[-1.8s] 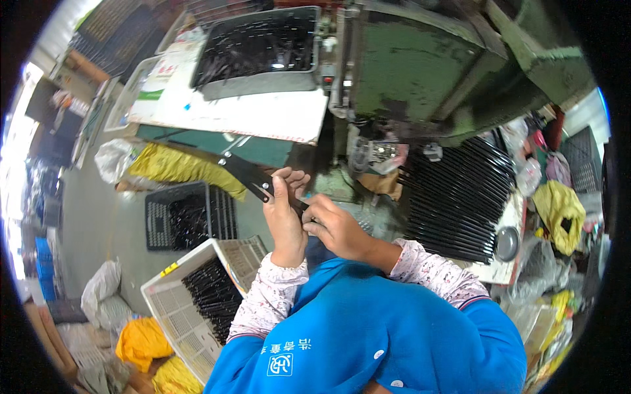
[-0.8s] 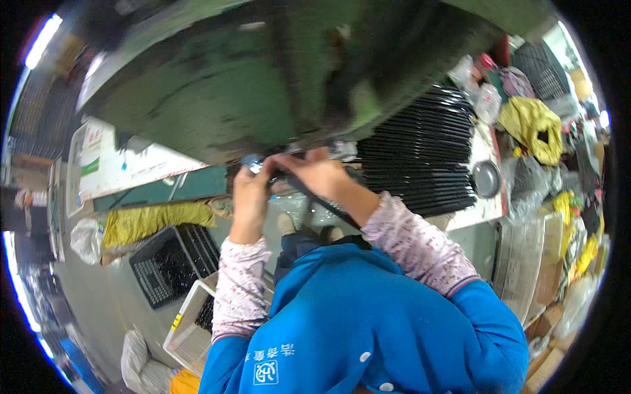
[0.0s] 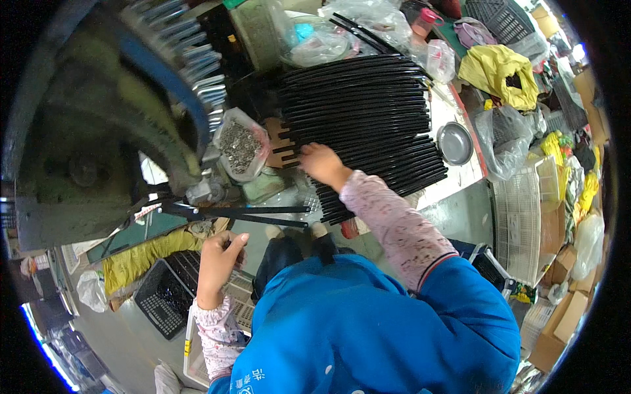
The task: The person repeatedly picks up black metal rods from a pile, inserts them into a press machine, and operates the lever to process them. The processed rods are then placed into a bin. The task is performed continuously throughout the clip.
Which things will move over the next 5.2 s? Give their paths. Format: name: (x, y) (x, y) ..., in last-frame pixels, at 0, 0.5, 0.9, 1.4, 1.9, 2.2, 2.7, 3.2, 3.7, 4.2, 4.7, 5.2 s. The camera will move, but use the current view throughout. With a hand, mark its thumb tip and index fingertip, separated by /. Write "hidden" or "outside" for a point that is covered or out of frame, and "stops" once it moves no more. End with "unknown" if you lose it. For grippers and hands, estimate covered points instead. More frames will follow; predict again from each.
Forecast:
black hinged metal linkage: (232, 213) (232, 213) (232, 213) (228, 209) (215, 208) (211, 205) (143, 226) (151, 221) (148, 223) (152, 225) (138, 220) (149, 219)
black metal rod: hidden (304, 171) (279, 170) (198, 202) (196, 200) (196, 208) (156, 219) (150, 215) (147, 214) (156, 211) (134, 206) (144, 210)
left hand: (244, 237)/(241, 250) (221, 201)/(222, 193) (171, 221)/(169, 208) (256, 214)/(267, 214) (259, 202)/(277, 203) (256, 195)/(271, 195) (157, 219)/(163, 208) (164, 211)/(171, 202) (163, 211)/(171, 206) (193, 209)/(193, 199) (177, 197)/(179, 186) (188, 199)/(191, 187)
right hand: (306, 168)/(303, 161) (248, 204)/(237, 197) (238, 196)/(232, 183) (228, 188)/(223, 177) (230, 190)/(226, 180) (237, 194)/(240, 182) (264, 152)/(262, 140) (206, 187)/(207, 172) (228, 196)/(230, 173) (260, 164)/(257, 152) (258, 149)/(251, 139) (264, 153)/(259, 144)

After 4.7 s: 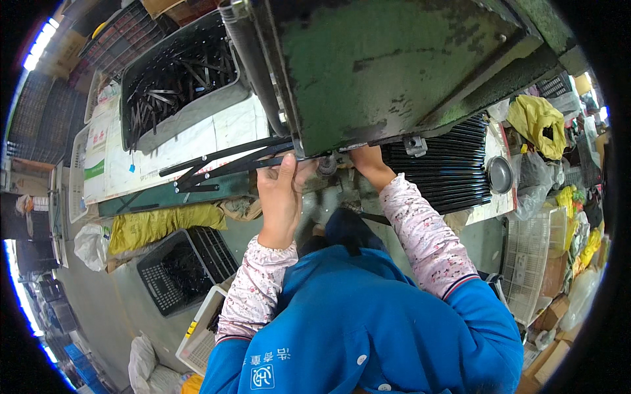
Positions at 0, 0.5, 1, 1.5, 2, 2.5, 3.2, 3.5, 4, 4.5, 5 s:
black hinged metal linkage: (246, 164) (252, 170) (258, 172) (258, 172) (262, 177) (268, 176) (274, 171) (262, 174) stops
black metal rod: (261, 144) (257, 156) (268, 155) (271, 153) (272, 158) (268, 160) (262, 163) (253, 167) (253, 167) (253, 167) hidden
black metal rod: hidden hidden hidden hidden hidden hidden hidden hidden (364, 186) (320, 213) (274, 178)
left hand: (290, 154)/(286, 145) (293, 162)/(291, 152) (295, 162)/(298, 154) (294, 162)/(294, 157) (294, 165)/(298, 162) (295, 168)/(302, 173) (298, 176)/(303, 173) (309, 188)/(312, 185) (368, 201)/(365, 184) (309, 200)/(303, 191) (236, 186)/(238, 179)
right hand: (350, 137)/(344, 126) (349, 143)/(345, 134) (349, 146)/(344, 131) (352, 142)/(347, 126) (353, 137)/(347, 128) (327, 157)/(326, 151) (309, 164)/(315, 151) (405, 165)/(406, 157) (331, 219)/(325, 210) (333, 201)/(322, 198) (353, 165)/(349, 149)

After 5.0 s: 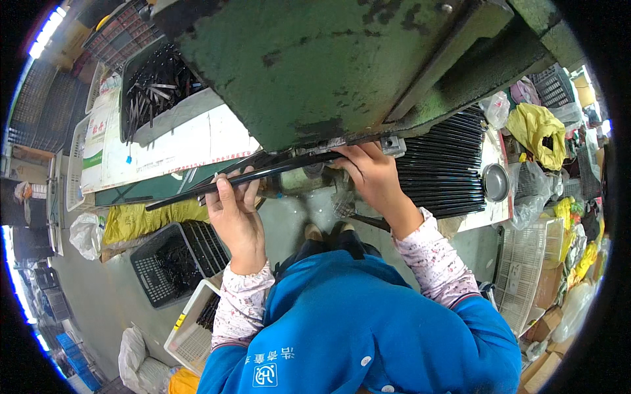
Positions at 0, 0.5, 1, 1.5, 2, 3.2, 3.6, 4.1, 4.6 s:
black hinged metal linkage: (251, 165) (251, 165) (249, 182) (246, 199) (244, 215) (323, 190) (302, 188) (293, 185) (292, 175)
black metal rod: hidden hidden hidden hidden hidden (314, 191) (283, 181) (266, 174) (265, 165)
black metal rod: (258, 174) (255, 169) (256, 168) (268, 177) (262, 201) (323, 178) (289, 167) (274, 164) (268, 149)
left hand: (221, 180)/(224, 174) (229, 180)/(245, 171) (254, 161)/(258, 140) (264, 170)/(271, 154) (269, 167)/(276, 189) (253, 131)/(262, 115) (240, 127)/(253, 114) (232, 124)/(246, 118) (251, 136)/(255, 130)
right hand: (339, 164)/(335, 148) (336, 155)/(334, 142) (334, 159)/(331, 147) (339, 167)/(333, 151) (339, 144)/(338, 128) (345, 156)/(339, 141) (335, 159)/(333, 139) (334, 161)/(330, 149) (315, 170)/(321, 143)

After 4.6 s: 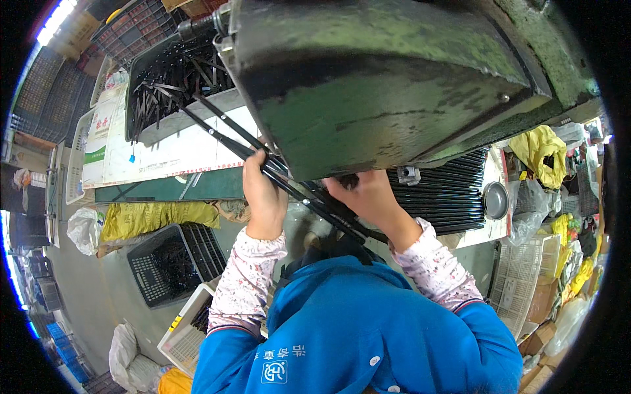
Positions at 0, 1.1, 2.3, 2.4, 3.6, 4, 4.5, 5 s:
black hinged metal linkage: (301, 189) (301, 180) (214, 182) stops
black metal rod: (276, 179) (269, 170) (213, 189) stops
black metal rod: (279, 164) (280, 154) (216, 175) stops
black hinged metal linkage: hidden hidden hidden hidden (336, 198) (327, 208) stops
left hand: (262, 148)/(266, 142) (288, 161)/(288, 157) (179, 102)/(181, 108) (181, 105)/(185, 109) (314, 150)/(316, 146) (300, 163)/(303, 163) (266, 184)/(271, 199) (280, 189)/(282, 201)
right hand: (325, 187)/(332, 160) (356, 159)/(356, 145) (387, 181)/(386, 178) (392, 188)/(392, 185) (340, 200)/(338, 197) (328, 175)/(323, 160) (388, 170)/(388, 161) (387, 176)/(386, 173)

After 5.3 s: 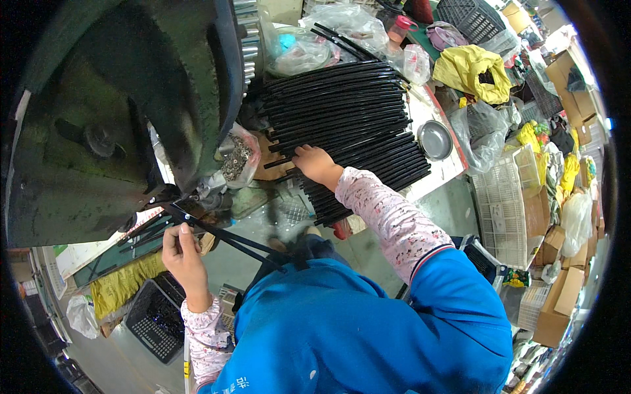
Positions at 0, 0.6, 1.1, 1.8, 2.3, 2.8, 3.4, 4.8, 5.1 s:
black hinged metal linkage: (219, 232) (219, 232) (219, 232) (232, 225) (222, 203) (153, 225) (156, 220) (160, 207) (165, 214)
black metal rod: hidden hidden (280, 169) (245, 181) (255, 192) (179, 210) (161, 207) (154, 190) (142, 207)
left hand: (183, 225)/(190, 234) (180, 228)/(188, 237) (196, 221)/(195, 213) (251, 234)/(258, 238) (261, 206)/(273, 202) (162, 222)/(171, 214) (159, 217)/(164, 208) (177, 199)/(170, 188) (183, 203)/(181, 199)
right hand: (300, 164)/(297, 160) (304, 154)/(298, 143) (235, 203)/(222, 198) (218, 197)/(218, 183) (236, 201)/(236, 189) (259, 157)/(252, 146) (224, 182)/(213, 172) (238, 181)/(238, 171) (209, 195)/(216, 196)

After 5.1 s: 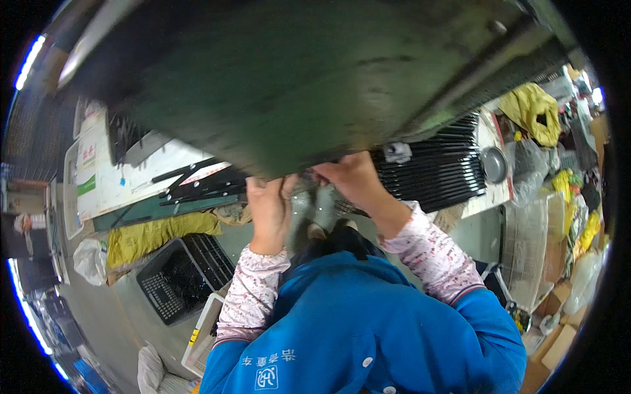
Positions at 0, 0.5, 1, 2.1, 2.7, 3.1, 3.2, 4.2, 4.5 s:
black hinged metal linkage: (227, 175) (238, 180) (235, 176) (235, 176) (255, 228) (259, 187) (279, 180) (282, 176) (277, 174)
black metal rod: (212, 162) (221, 166) (231, 170) (231, 170) (244, 228) (244, 185) (255, 173) (254, 176) (251, 179)
black metal rod: hidden (422, 147) (422, 147) (256, 183) (265, 227) (258, 184) (264, 162) stops
left hand: (275, 165)/(270, 161) (274, 177)/(278, 169) (344, 205)/(341, 199) (240, 183)/(264, 190) (270, 210)/(277, 213) (263, 188)/(266, 174) (253, 148)/(256, 137) (258, 164)/(253, 149) (261, 169)/(250, 153)
right hand: (310, 163)/(312, 166) (373, 163)/(373, 160) (368, 161)/(364, 151) (336, 163)/(327, 150) (338, 142)/(335, 134) (339, 143)/(335, 126) (339, 141)/(337, 125) (318, 185)/(325, 169) (334, 139)/(333, 128)

